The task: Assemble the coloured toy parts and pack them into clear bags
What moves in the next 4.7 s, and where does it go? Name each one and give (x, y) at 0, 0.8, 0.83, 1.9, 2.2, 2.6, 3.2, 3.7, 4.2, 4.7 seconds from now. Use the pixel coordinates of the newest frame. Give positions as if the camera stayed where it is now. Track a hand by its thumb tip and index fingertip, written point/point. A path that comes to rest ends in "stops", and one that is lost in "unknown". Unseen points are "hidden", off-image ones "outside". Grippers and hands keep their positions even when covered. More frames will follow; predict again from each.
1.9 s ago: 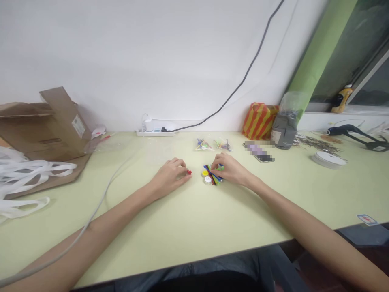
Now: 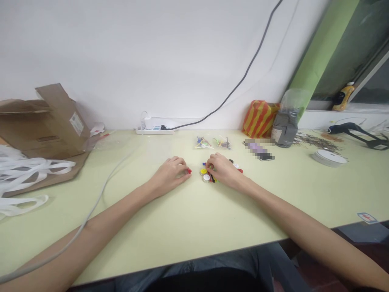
red toy stick: (211, 176) (196, 167) (196, 168) (186, 169) (189, 170) (190, 171) (192, 167) (177, 163) hidden hidden
yellow round toy piece: (203, 171) (203, 171) (203, 171) (203, 171) (203, 171) (203, 171) (203, 171) (203, 171) (194, 167) (189, 168)
left hand: (191, 175)/(189, 175) (191, 172)/(193, 170) (191, 172)/(193, 170) (188, 170)/(193, 168) (190, 171)/(195, 169) (191, 172)/(196, 168) (189, 170)/(193, 167) (179, 164)/(178, 166) (195, 173)/(195, 163) (188, 172)/(188, 169)
right hand: (209, 168)/(208, 172) (204, 164)/(203, 168) (202, 164)/(201, 168) (198, 166)/(192, 167) (196, 167)/(193, 169) (194, 168)/(194, 170) (198, 164)/(196, 166) (205, 168)/(205, 168) (195, 166)/(196, 167) (213, 163)/(212, 165)

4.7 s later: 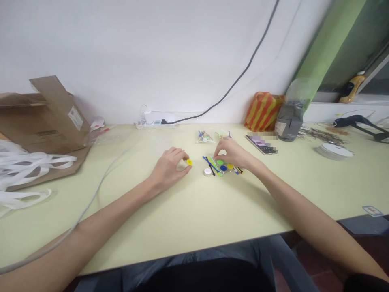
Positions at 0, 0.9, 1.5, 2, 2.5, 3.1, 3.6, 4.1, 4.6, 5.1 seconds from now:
yellow round toy piece: (190, 162) (190, 161) (189, 159) (193, 163) (193, 163) (192, 164) (192, 165) (192, 162) (184, 162) (182, 160)
yellow toy stick: hidden (207, 159) (206, 158) (188, 164) (187, 165) (187, 166) (189, 166) (188, 163) (182, 163) (185, 160)
left hand: (189, 165)/(189, 163) (190, 165)/(192, 159) (190, 164)/(193, 158) (194, 167)/(197, 162) (194, 167)/(198, 162) (195, 168)/(199, 164) (194, 169)/(199, 165) (192, 165)/(196, 162) (185, 163)/(186, 164) (184, 160)/(187, 156)
right hand: (214, 157)/(214, 158) (211, 161)/(209, 163) (208, 150)/(205, 153) (200, 159)/(200, 162) (195, 158)/(197, 162) (193, 161)/(198, 166) (192, 165)/(200, 171) (199, 158)/(199, 163) (248, 133)/(243, 133) (269, 145)/(267, 146)

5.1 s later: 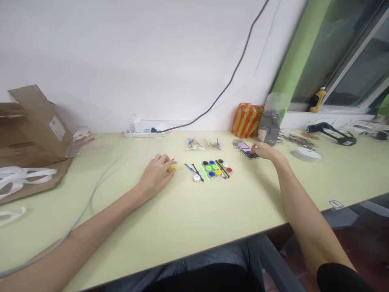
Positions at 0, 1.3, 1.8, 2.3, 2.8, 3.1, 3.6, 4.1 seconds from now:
yellow toy stick: (174, 169) (160, 169) stops
white round toy piece: (196, 178) (187, 173) (183, 172) (183, 172) (183, 172) (184, 171) (186, 173) (187, 176)
white toy stick: hidden hidden hidden hidden (202, 172) (202, 171) (188, 165) (181, 178)
left hand: (174, 168)/(177, 165) (192, 182)/(190, 176) (184, 176)/(184, 175) (182, 176)/(184, 175) (184, 176)/(185, 176) (186, 175)/(188, 172) (192, 179)/(194, 174) (194, 181)/(195, 181)
right hand: (253, 151)/(251, 152) (187, 174)/(188, 175) (201, 165)/(200, 169) (204, 169)/(204, 173) (202, 170)/(202, 174) (202, 163)/(202, 166) (196, 162)/(198, 166) (189, 174)/(192, 176)

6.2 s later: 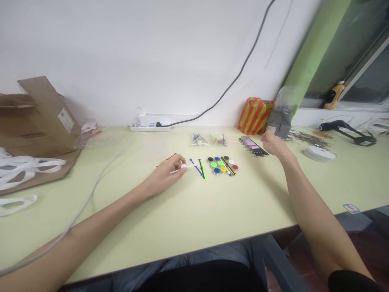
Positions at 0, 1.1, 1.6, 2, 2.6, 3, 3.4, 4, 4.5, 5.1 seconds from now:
black round toy piece: (210, 159) (210, 159) (212, 160) (191, 166) (189, 167) (188, 167) (188, 166) (190, 168) (191, 168) (189, 170)
black toy stick: (201, 168) (201, 168) (201, 168) (201, 168) (201, 168) (201, 162) (191, 174) (188, 174) (192, 170) (190, 171)
left hand: (186, 168)/(185, 168) (176, 166)/(173, 170) (183, 166)/(181, 170) (192, 172)/(192, 163) (190, 172)/(187, 172) (189, 171)/(188, 170) (188, 170)/(189, 168) (188, 171)/(193, 168) (187, 172)/(197, 165) (188, 171)/(193, 172)

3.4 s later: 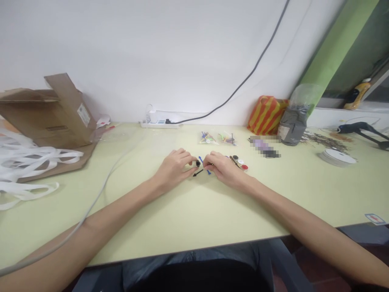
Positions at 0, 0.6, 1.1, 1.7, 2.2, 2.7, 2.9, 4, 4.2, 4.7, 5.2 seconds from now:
black round toy piece: (198, 163) (200, 165) (200, 164) (199, 167) (199, 167) (198, 164) (203, 163) (197, 172) (193, 170) (189, 164) (190, 164)
black toy stick: (199, 171) (197, 171) (201, 167) (199, 168) (198, 168) (197, 165) (199, 165) (199, 171) (193, 168) (193, 163) (194, 163)
left hand: (196, 167)/(198, 165) (197, 168)/(202, 165) (196, 169)/(207, 162) (197, 168)/(202, 168) (196, 169)/(201, 170) (195, 167)/(202, 161) (195, 167)/(199, 161) (195, 174)/(200, 175) (192, 169)/(194, 171) (187, 163)/(189, 166) (195, 165)/(197, 165)
right hand: (209, 165)/(207, 171) (207, 165)/(206, 167) (205, 164)/(207, 165) (203, 166)/(204, 171) (202, 167)/(204, 171) (206, 163)/(205, 167) (211, 160)/(207, 165) (220, 153)/(214, 155) (219, 154)/(213, 157) (225, 156)/(225, 159) (220, 161)/(220, 163)

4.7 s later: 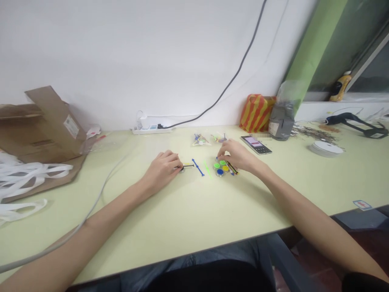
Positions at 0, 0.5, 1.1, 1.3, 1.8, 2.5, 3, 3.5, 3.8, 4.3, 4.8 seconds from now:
green round toy piece: (216, 166) (211, 166) (193, 166) (192, 167) (192, 166) (193, 168) (197, 172) (196, 171) (195, 170) (193, 169) (192, 172)
green toy stick: (207, 169) (207, 169) (207, 169) (209, 170) (206, 169) (197, 173) (196, 177) (194, 176) (192, 177) (190, 171) (188, 174)
left hand: (180, 167)/(182, 170) (188, 169)/(190, 168) (192, 170)/(193, 166) (190, 171)/(192, 167) (191, 172)/(192, 168) (191, 172)/(193, 167) (194, 175)/(200, 170) (192, 174)/(199, 166) (191, 173)/(201, 161) (193, 173)/(198, 167) (191, 174)/(196, 172)
right hand: (218, 157)/(219, 160) (213, 162)/(213, 165) (202, 163)/(201, 164) (209, 167)/(208, 168) (205, 168)/(203, 170) (206, 166)/(204, 170) (203, 169)/(201, 172) (203, 168)/(202, 170) (202, 167)/(201, 169) (199, 170)/(199, 173) (197, 172)/(197, 175)

